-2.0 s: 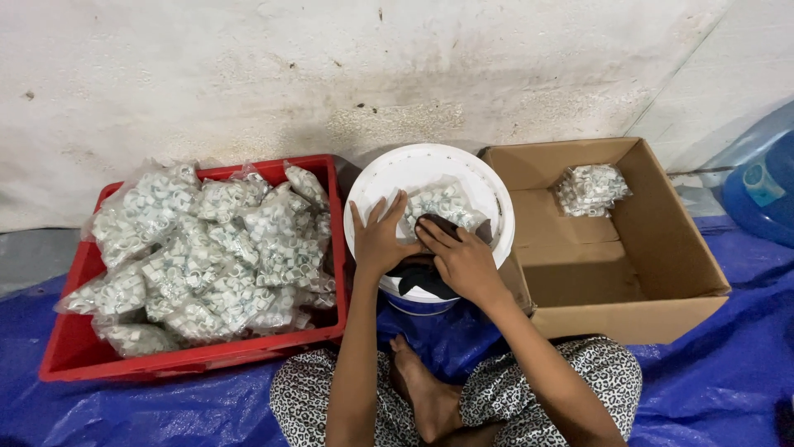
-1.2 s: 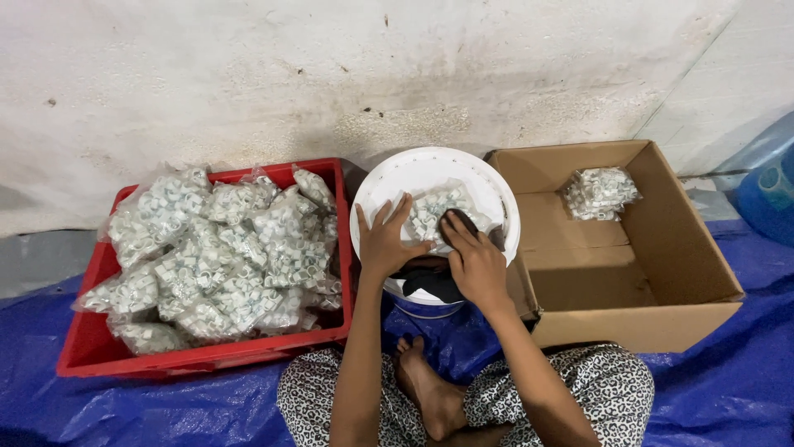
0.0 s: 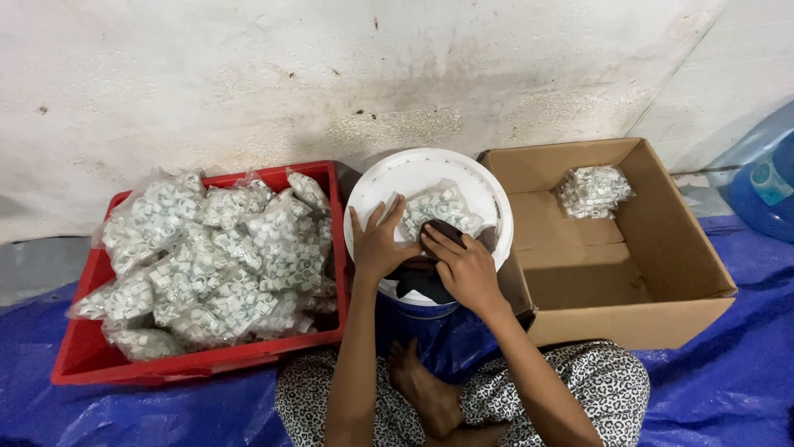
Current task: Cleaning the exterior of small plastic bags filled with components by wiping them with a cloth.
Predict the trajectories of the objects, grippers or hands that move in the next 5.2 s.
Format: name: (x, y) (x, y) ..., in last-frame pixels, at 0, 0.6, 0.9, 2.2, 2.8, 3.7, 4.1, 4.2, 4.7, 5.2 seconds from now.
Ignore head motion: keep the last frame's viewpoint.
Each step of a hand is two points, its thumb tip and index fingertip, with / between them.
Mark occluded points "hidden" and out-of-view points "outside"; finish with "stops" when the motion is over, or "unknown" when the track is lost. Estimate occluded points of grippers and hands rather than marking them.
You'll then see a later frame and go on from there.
clear plastic bag of white clips: (438, 212) (437, 212) (433, 214) (431, 213) (432, 208) (422, 214) stops
left hand: (423, 246)/(403, 195) (422, 246)/(404, 196) (428, 245)/(405, 196) (432, 244)/(404, 194) (419, 226)/(402, 201) (437, 243)/(398, 195) stops
right hand: (441, 260)/(422, 238) (437, 260)/(417, 237) (450, 253)/(450, 215) (457, 246)/(446, 218) (456, 244)/(451, 223) (451, 252)/(432, 230) (456, 244)/(445, 213) (452, 251)/(435, 224) (450, 247)/(439, 212) (446, 253)/(429, 230)

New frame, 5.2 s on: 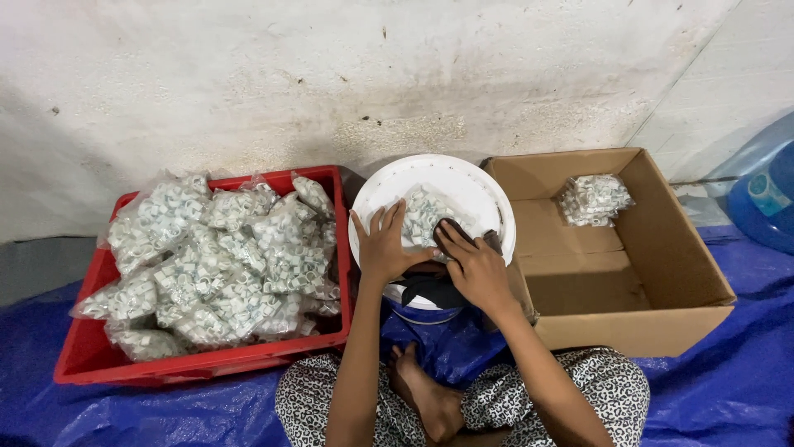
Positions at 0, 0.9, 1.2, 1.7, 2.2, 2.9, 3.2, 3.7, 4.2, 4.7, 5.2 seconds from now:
right hand: (453, 258)/(437, 235) (453, 255)/(446, 225) (450, 262)/(431, 240) (461, 247)/(455, 218) (459, 261)/(438, 242) (458, 255)/(435, 236) (456, 234)/(438, 209) (457, 247)/(438, 222) (454, 243)/(440, 229) (452, 238)/(439, 220) (453, 236)/(439, 218)

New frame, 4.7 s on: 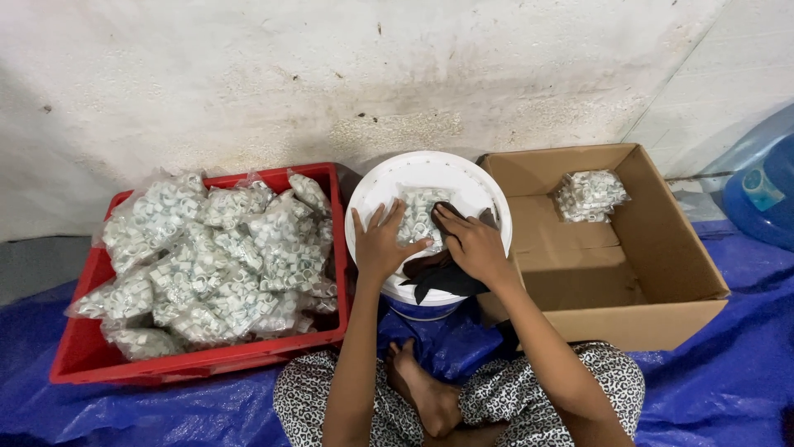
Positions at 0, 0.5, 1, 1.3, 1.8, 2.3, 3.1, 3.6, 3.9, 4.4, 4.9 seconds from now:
dark wiping cloth: (450, 257) (452, 256) (448, 267) (450, 254) (451, 265) (463, 255) (459, 266) (445, 264) (434, 263) (444, 261) (426, 264)
right hand: (450, 234)/(436, 217) (451, 232)/(436, 215) (453, 252)/(434, 233) (449, 231)/(434, 211) (459, 244)/(439, 224) (467, 225)/(460, 203) (465, 251)/(453, 223) (452, 252)/(440, 214) (435, 248)/(430, 214) (455, 243)/(447, 210) (429, 255)/(408, 235)

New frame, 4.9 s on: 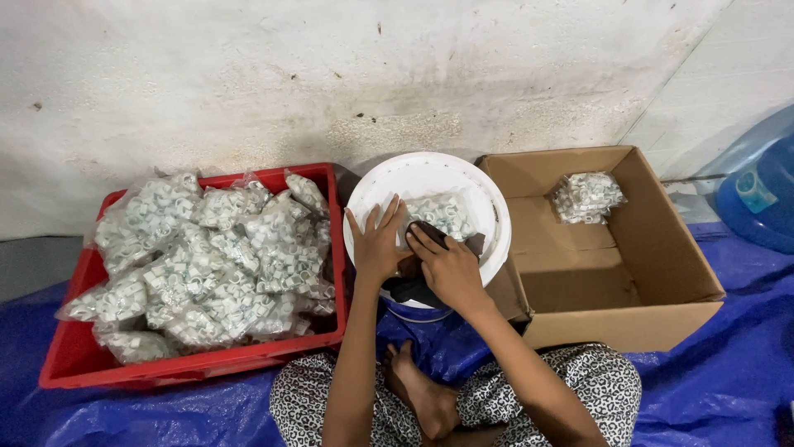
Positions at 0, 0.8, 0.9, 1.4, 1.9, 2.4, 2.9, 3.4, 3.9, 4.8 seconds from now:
dark wiping cloth: (424, 264) (432, 265) (427, 266) (435, 266) (435, 268) (431, 270) (442, 265) (440, 257) (435, 253) (451, 264)
right hand: (427, 256)/(407, 236) (440, 262)/(426, 231) (432, 265)/(412, 241) (443, 258)/(439, 221) (449, 256)/(436, 222) (442, 266)/(428, 234) (455, 244)/(448, 213) (442, 230)/(429, 204) (421, 225)/(408, 212) (461, 250)/(445, 225)

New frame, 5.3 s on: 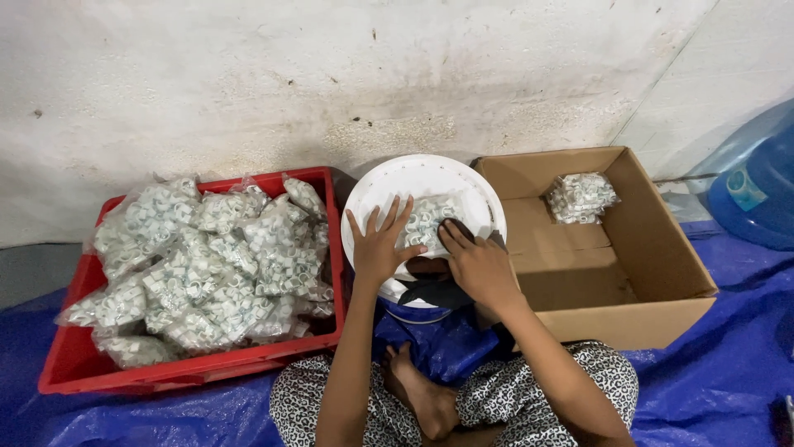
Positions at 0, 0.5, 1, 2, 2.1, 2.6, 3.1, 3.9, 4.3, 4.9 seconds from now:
dark wiping cloth: (448, 268) (451, 267) (460, 270) (459, 266) (459, 266) (460, 268) (460, 260) (434, 267) (436, 274) (427, 270)
left hand: (432, 251)/(410, 200) (430, 250)/(411, 207) (430, 252)/(411, 206) (428, 251)/(411, 204) (428, 251)/(411, 205) (428, 251)/(410, 204) (428, 253)/(412, 205) (414, 253)/(404, 204) (424, 255)/(405, 203) (405, 254)/(404, 203)
right hand: (456, 254)/(441, 229) (455, 249)/(441, 221) (467, 249)/(456, 233) (467, 243)/(458, 220) (468, 244)/(456, 222) (469, 244)/(457, 226) (459, 231)/(447, 211) (424, 269)/(413, 247) (443, 266)/(435, 242) (422, 269)/(410, 247)

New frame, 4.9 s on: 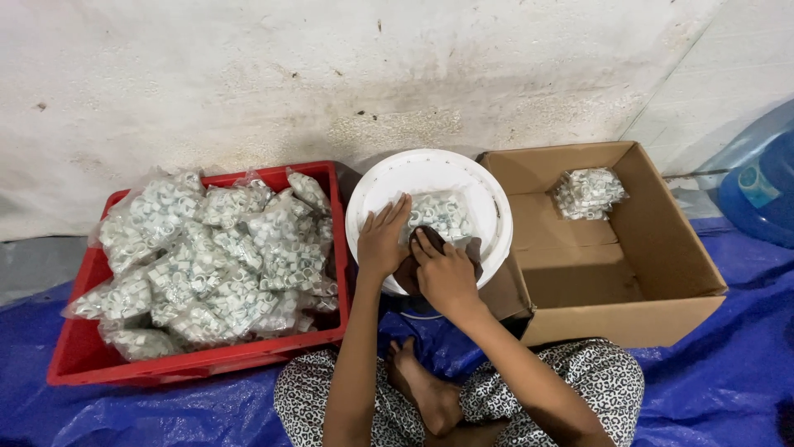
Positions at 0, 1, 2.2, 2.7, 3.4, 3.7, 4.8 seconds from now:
dark wiping cloth: (431, 266) (463, 253) (447, 253) (446, 260) (461, 260) (461, 265) (450, 265)
left hand: (409, 250)/(408, 198) (433, 251)/(409, 198) (422, 246)/(408, 197) (430, 248)/(406, 198) (423, 238)/(405, 198) (400, 222)/(394, 197) (429, 249)/(402, 199)
right hand: (425, 265)/(413, 242) (463, 226)/(447, 209) (450, 226)/(437, 205) (457, 253)/(435, 226) (471, 240)/(460, 215) (464, 255)/(447, 241) (450, 254)/(432, 233)

